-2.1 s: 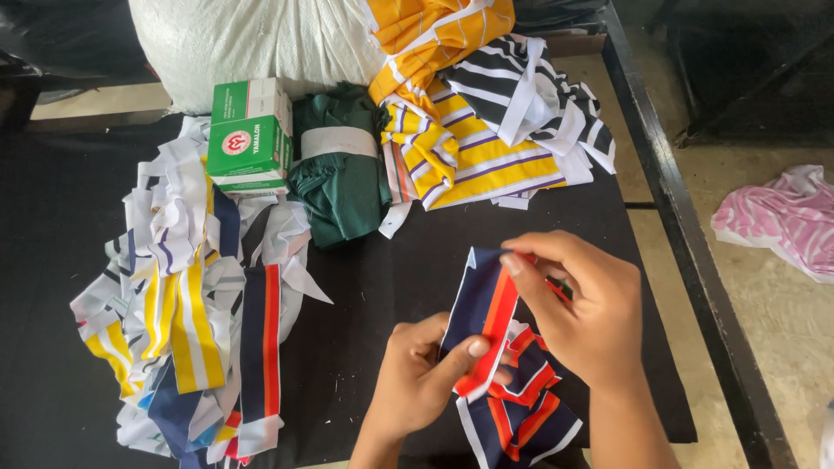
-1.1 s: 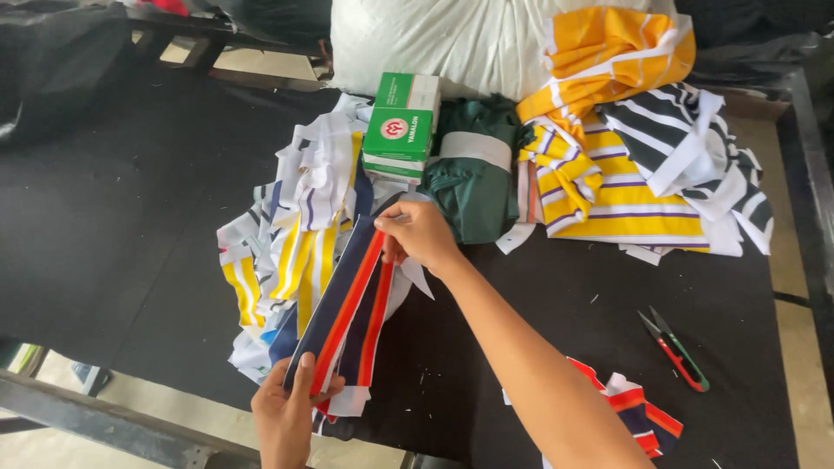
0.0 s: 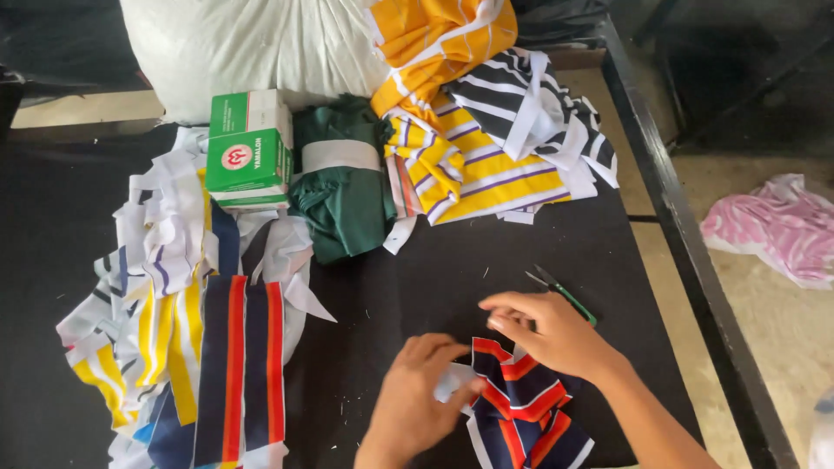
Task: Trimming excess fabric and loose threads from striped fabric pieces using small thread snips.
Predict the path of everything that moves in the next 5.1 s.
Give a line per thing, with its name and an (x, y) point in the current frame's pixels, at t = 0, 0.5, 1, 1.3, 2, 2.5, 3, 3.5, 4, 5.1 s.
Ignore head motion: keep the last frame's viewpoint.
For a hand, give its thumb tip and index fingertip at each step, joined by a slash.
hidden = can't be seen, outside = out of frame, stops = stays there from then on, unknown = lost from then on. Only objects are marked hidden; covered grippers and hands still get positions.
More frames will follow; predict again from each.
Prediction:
wide navy, red and white striped fabric: (521, 406) (509, 380) (521, 384) (495, 363) (520, 322) (499, 307) (485, 305) (482, 314) (483, 307) (472, 297)
red and green thread snips: (564, 294) (564, 294) (564, 294) (564, 294) (564, 294) (564, 294) (564, 294) (564, 289) (592, 319) (579, 322)
left hand: (484, 381)/(468, 349) (450, 306)/(448, 317) (494, 327)/(492, 350) (445, 256)/(452, 275) (470, 274)/(463, 259) (416, 227)/(413, 206) (444, 342)/(429, 360) (470, 357)/(461, 351) (511, 365)/(514, 373) (552, 397)/(548, 412)
right hand: (493, 321)/(479, 308) (538, 354)/(516, 339) (551, 346)/(537, 349) (547, 396)/(551, 408) (566, 340)/(551, 337) (556, 341)/(544, 319) (565, 324)/(556, 304) (561, 306)/(565, 279) (593, 313)/(578, 326) (534, 319)/(535, 324)

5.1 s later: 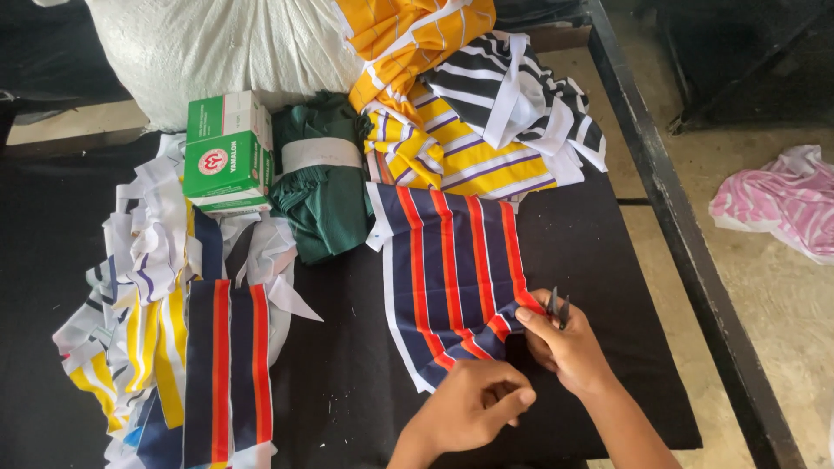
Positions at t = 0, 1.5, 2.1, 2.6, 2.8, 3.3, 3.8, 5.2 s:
wide navy, red and white striped fabric: (452, 293) (453, 281) stops
red and green thread snips: (558, 314) (545, 326) (514, 362) (514, 383) stops
left hand: (535, 391)/(532, 406) (482, 332)/(485, 315) (484, 331)/(477, 341) (489, 336)/(487, 340) stops
right hand: (519, 312)/(520, 317) (513, 322)/(507, 307) (509, 371)/(494, 371) (502, 364)/(494, 370) stops

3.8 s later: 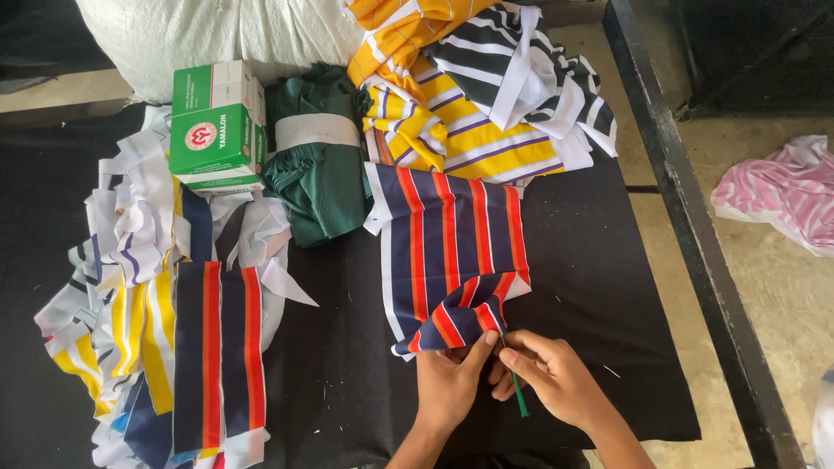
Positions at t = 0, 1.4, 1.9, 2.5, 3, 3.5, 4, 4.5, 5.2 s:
red and green thread snips: (515, 377) (517, 377) (518, 377) (514, 351) (511, 347) (507, 341) stops
left hand: (493, 330)/(487, 336) (490, 328)/(489, 337) (490, 327)/(487, 338) (488, 327)/(487, 325) (493, 329)/(492, 331) (492, 331)/(481, 353) (493, 330)/(490, 319) (493, 331)/(490, 321) (492, 329)/(493, 334)

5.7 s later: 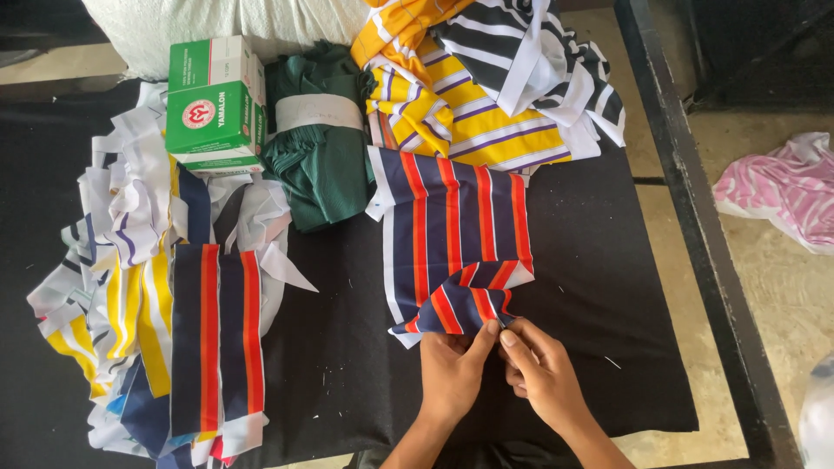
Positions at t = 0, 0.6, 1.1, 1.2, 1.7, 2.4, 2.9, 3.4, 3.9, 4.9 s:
wide navy, red and white striped fabric: (455, 251) (454, 252) (454, 252) (455, 251) (453, 253) (459, 263) (467, 268) (467, 330) (459, 343) (455, 334)
red and green thread snips: (504, 327) (504, 328) (506, 328) (507, 327) (505, 328) (563, 319) (558, 338) (574, 326) (558, 346) (532, 311)
left hand: (495, 319)/(492, 331) (498, 322)/(495, 319) (497, 322)/(496, 316) (497, 322)/(494, 322) (497, 323)/(494, 315) (530, 371)/(528, 368) (464, 310)/(474, 289) (507, 393)/(506, 404) (502, 351)/(470, 357) (477, 304)/(460, 318)
right hand: (503, 334)/(506, 358) (503, 336)/(496, 353) (505, 335)/(493, 351) (506, 335)/(493, 349) (504, 336)/(495, 353) (526, 322)/(525, 333) (518, 353)/(544, 360) (540, 332)/(560, 344) (515, 356)/(537, 356) (502, 310)/(500, 301)

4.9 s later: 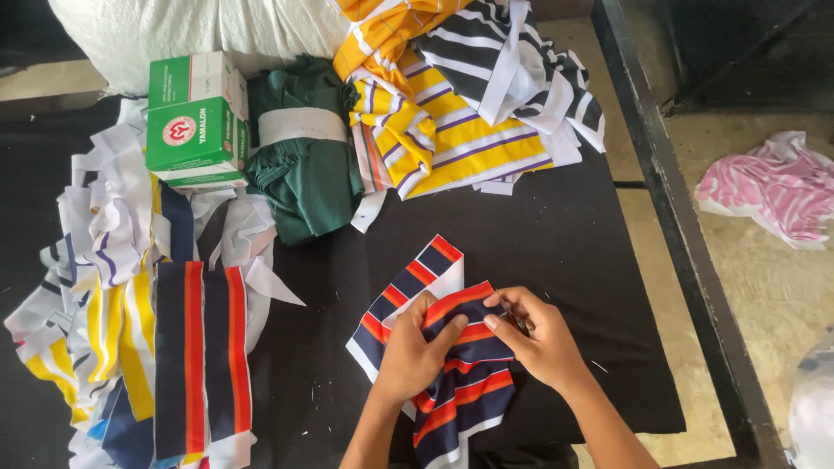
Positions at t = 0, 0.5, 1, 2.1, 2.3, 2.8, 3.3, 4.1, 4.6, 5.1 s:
left hand: (463, 315)/(447, 329) (436, 312)/(461, 297) (469, 323)/(467, 315) (471, 322)/(475, 297) (471, 323)/(474, 293) (470, 332)/(480, 315) (478, 341)/(486, 318) (482, 346)/(492, 319) stops
right hand: (489, 320)/(487, 310) (504, 310)/(500, 304) (499, 319)/(498, 303) (496, 326)/(485, 300) (499, 334)/(487, 309) (509, 339)/(504, 321) (505, 344)/(495, 339) (505, 345)/(496, 340) stops

